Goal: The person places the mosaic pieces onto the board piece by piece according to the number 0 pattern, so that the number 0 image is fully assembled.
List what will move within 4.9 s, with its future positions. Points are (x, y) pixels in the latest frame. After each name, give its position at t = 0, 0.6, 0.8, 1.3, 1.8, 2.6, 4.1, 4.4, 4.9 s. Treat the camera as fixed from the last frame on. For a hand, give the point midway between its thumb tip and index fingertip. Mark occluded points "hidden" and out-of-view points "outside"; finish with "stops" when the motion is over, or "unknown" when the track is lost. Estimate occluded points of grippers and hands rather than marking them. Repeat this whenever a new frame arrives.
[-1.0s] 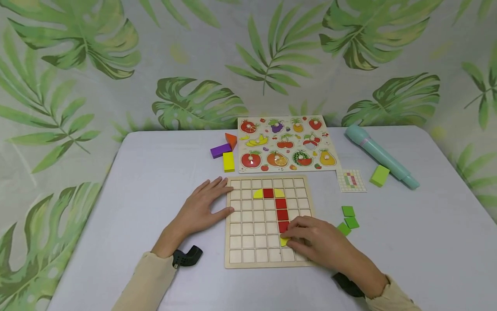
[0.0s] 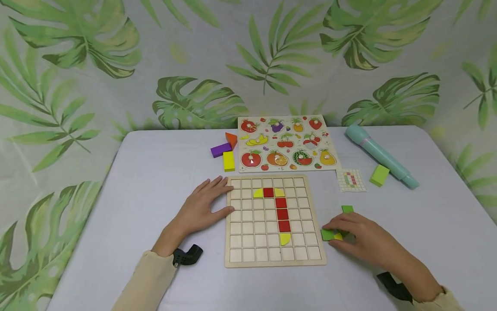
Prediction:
green square mosaic piece: (328, 234) (299, 236) (286, 238) (275, 241) stops
yellow quarter-circle mosaic piece: (338, 237) (338, 237) (338, 237) (338, 237) (338, 237) (338, 237) (336, 247) (331, 243) (329, 235)
right hand: (328, 236) (300, 238) (288, 240) (275, 243) (276, 242) (322, 236) (339, 249) (334, 244) (327, 237)

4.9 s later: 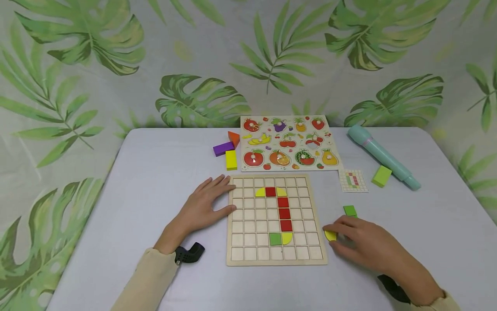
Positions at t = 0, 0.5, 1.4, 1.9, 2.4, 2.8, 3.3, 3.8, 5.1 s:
yellow quarter-circle mosaic piece: (331, 235) (306, 228) (262, 236) stops
green square mosaic piece: (349, 210) (349, 210) (349, 210) (349, 210) (349, 210) (349, 210) hidden hidden (342, 202)
right hand: (329, 237) (306, 230) (261, 237) (262, 240) (268, 239) (287, 227) (316, 209) (336, 201) (341, 203)

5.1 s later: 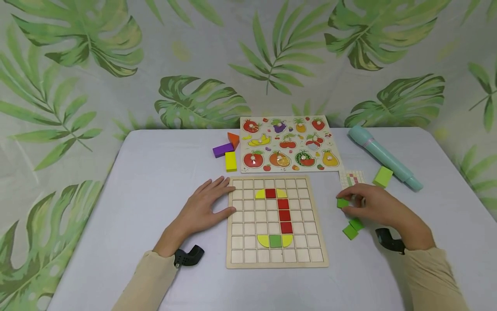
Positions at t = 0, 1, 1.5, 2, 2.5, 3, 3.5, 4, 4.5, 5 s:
green square mosaic piece: (342, 203) (284, 211) (264, 227) stops
green square mosaic piece: (356, 224) (356, 224) (356, 224) (356, 224) (356, 224) (356, 224) (356, 224) (356, 224) (355, 224) (338, 214)
right hand: (342, 205) (285, 213) (266, 228) (264, 231) (275, 226) (306, 218) (340, 218) (359, 225) (357, 224) (337, 215)

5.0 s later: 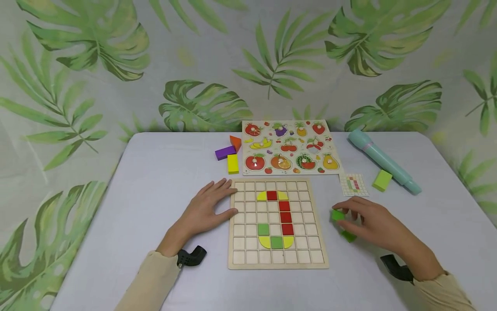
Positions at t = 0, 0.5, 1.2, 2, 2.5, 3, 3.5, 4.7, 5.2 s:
green square mosaic piece: (338, 215) (311, 209) (276, 211) (263, 218) stops
green square mosaic piece: (349, 236) (349, 236) (349, 236) (349, 236) (349, 236) (349, 236) (349, 236) (343, 223) (317, 210)
right hand: (337, 216) (310, 211) (277, 213) (263, 219) (273, 214) (306, 213) (334, 223) (344, 224) (320, 210)

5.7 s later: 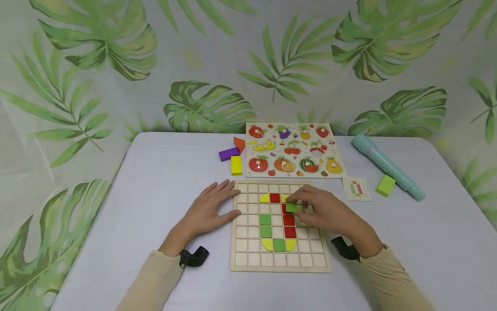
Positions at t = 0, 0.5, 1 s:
green square mosaic piece: (292, 207) (271, 207) (265, 209)
right hand: (294, 208) (273, 207) (269, 211)

